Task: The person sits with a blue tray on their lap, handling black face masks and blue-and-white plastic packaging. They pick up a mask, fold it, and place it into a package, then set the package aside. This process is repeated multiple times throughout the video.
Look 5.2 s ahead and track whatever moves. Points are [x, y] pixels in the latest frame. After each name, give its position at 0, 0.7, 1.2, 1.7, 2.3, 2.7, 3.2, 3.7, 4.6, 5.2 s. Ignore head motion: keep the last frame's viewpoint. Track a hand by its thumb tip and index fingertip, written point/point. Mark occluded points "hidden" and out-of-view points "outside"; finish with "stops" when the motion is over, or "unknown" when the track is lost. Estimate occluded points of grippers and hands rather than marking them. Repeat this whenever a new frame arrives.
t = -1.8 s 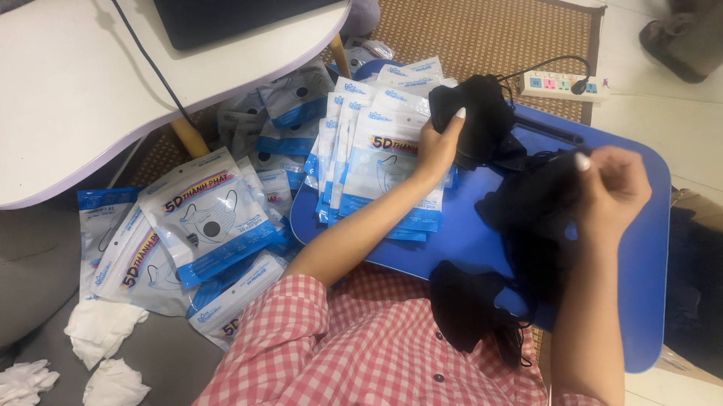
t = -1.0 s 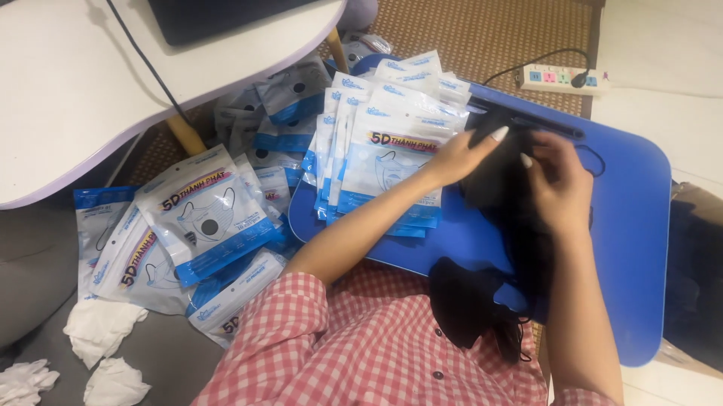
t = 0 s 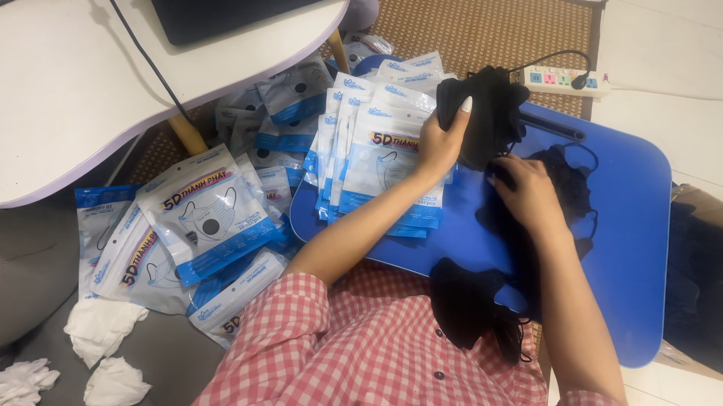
stack of black face masks: [483, 115] [484, 116] [483, 117] [483, 118] [481, 119] [480, 119] [509, 166] [513, 167] [504, 129] [517, 144]
black face mask: hidden [514, 224] [514, 223] [514, 223] [527, 200] [562, 172] [525, 171] hidden hidden hidden
left hand: [469, 99]/[467, 106] [470, 100]/[468, 107] [468, 102]/[468, 109] [468, 105]/[471, 113] [466, 105]/[470, 114] [466, 105]/[469, 116] [506, 140]/[509, 145] [514, 161]/[522, 135] [496, 117]/[485, 112] [500, 118]/[504, 99]
right hand: [492, 183]/[494, 162] [493, 212]/[491, 196] [497, 206]/[494, 197] [503, 219]/[491, 205] [541, 180]/[549, 174] [614, 153]/[617, 155] [555, 153]/[562, 151] [545, 148]/[557, 138] [537, 154]/[584, 126] [491, 166]/[486, 175]

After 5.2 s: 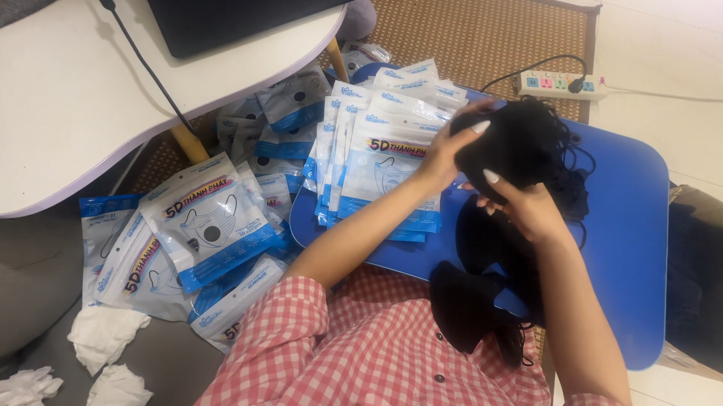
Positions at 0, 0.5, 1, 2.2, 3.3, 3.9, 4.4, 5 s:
stack of black face masks: [511, 147] [510, 161] [514, 156] [537, 134] [547, 134] hidden hidden [547, 149]
blue-and-white plastic mask package: [394, 170] [394, 170] [394, 170] [406, 164] [450, 93] [530, 120] [531, 120] [501, 96]
left hand: [492, 122]/[497, 103] [487, 128]/[508, 114] [493, 124]/[505, 117] [395, 145]/[399, 129] [417, 107]/[419, 90] [522, 187]/[537, 148] [513, 176]/[536, 153] [476, 144]/[494, 116]
right hand: [485, 169]/[482, 178] [476, 201]/[467, 188] [475, 179]/[471, 189] [522, 156]/[512, 164] [533, 153]/[519, 150] [525, 161]/[525, 153] [517, 172]/[519, 159] [521, 166]/[533, 145]

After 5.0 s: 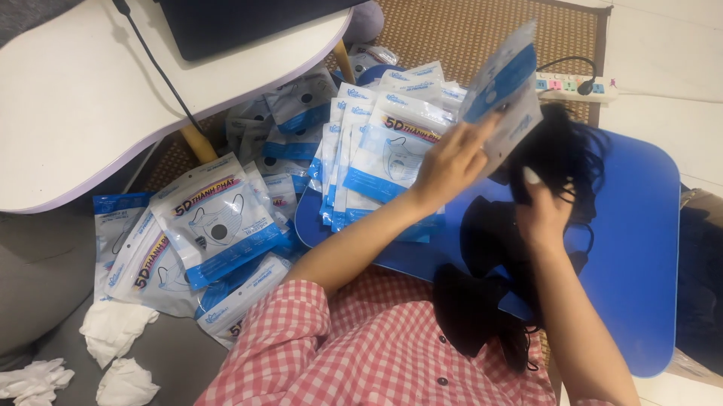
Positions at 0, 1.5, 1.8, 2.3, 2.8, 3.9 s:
stack of black face masks: [551, 152] [530, 162] [526, 165] hidden hidden hidden
blue-and-white plastic mask package: [504, 99] [499, 98] [488, 101] [519, 125] [550, 123] [516, 149]
left hand: [480, 147]/[497, 119] [499, 153]/[520, 131] [505, 163]/[502, 156] [515, 192]/[543, 179] [525, 228]/[552, 171] [496, 145]/[493, 140]
right hand: [525, 169]/[538, 148] [510, 166]/[522, 160] [496, 174]/[503, 169] [510, 180]/[516, 177] [532, 164]/[532, 162] [516, 169]/[517, 168]

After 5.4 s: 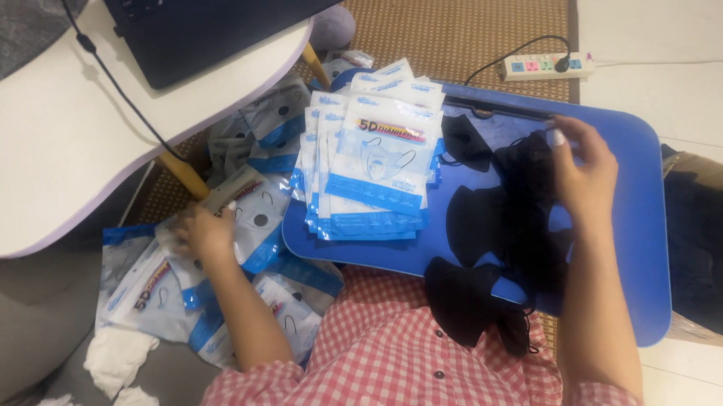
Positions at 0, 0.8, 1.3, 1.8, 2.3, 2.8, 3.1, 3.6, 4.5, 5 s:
bunch of black face masks: [531, 167] [518, 156] [515, 152] [521, 136] [495, 129] [471, 134] [475, 140] [465, 129] [467, 121] [464, 120]
left hand: [230, 200]/[194, 201] [459, 130]/[473, 118] [456, 136]/[468, 126] [477, 152]/[470, 120] [462, 136]/[459, 142] [464, 129]/[466, 127] [453, 129]/[448, 124] [451, 125]/[453, 119] [464, 133]/[478, 141] [469, 136]/[480, 129]
right hand: [555, 133]/[552, 121] [493, 164]/[524, 126] [545, 138]/[544, 132] [594, 120]/[575, 119] [568, 128]/[589, 101] [463, 168]/[480, 118] [502, 145]/[500, 120] [465, 165]/[477, 124] [460, 166]/[470, 126] [466, 165]/[470, 126]

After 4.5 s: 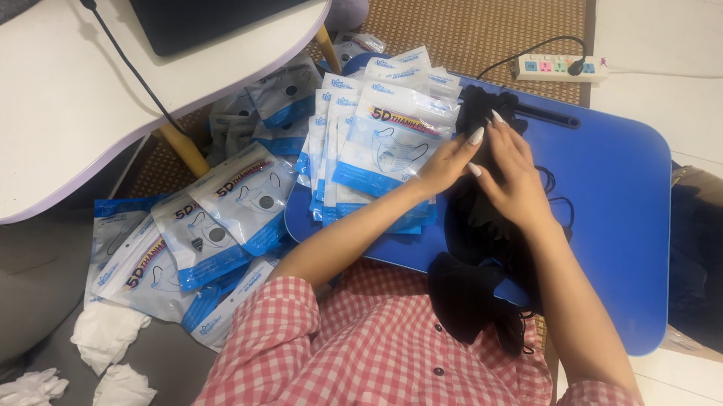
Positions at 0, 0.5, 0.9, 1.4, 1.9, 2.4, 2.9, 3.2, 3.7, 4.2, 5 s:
bunch of black face masks: [486, 122] [485, 121] [486, 125] [484, 121] [487, 121] [482, 121] [488, 119] [493, 117] [495, 119] [475, 109] [491, 115]
left hand: [481, 134]/[493, 142] [487, 137]/[497, 131] [475, 137]/[479, 144] [476, 135]/[480, 140] [475, 126]/[492, 123] [472, 128]/[484, 136] [482, 125]/[494, 124] [476, 124]/[494, 125] [474, 129]/[494, 129] [463, 120]/[477, 117] [495, 142]/[495, 116]
right hand: [474, 167]/[489, 127] [482, 167]/[490, 128] [532, 149]/[531, 122] [511, 152]/[490, 132] [476, 163]/[495, 122] [581, 151]/[609, 116] [487, 158]/[493, 127] [482, 160]/[498, 124] [472, 167]/[503, 122] [589, 146]/[623, 119] [489, 161]/[485, 129]

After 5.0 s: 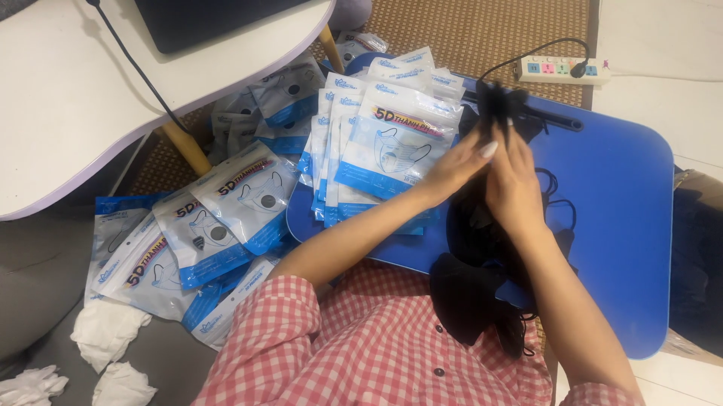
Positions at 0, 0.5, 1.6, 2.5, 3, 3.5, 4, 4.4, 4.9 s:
bunch of black face masks: [495, 116] [453, 114] [453, 117] [450, 117] [479, 133] [475, 134] [472, 129] [486, 129] [476, 137]
black face mask: hidden [496, 215] [500, 220] [558, 156] [501, 138] [509, 131] [560, 112] [501, 128] [511, 126]
left hand: [499, 143]/[499, 117] [440, 109]/[438, 122] [437, 105]/[430, 117] [437, 109]/[440, 117] [485, 128]/[490, 141] [480, 127]/[484, 136] [458, 119]/[469, 127] [470, 120]/[482, 128] [466, 124]/[465, 134]
right hand: [492, 162]/[488, 129] [496, 160]/[501, 148] [485, 204]/[497, 182] [608, 134]/[613, 137] [495, 159]/[520, 121] [530, 146]/[522, 134] [549, 147]/[550, 117] [475, 164]/[474, 132] [532, 144]/[528, 121]

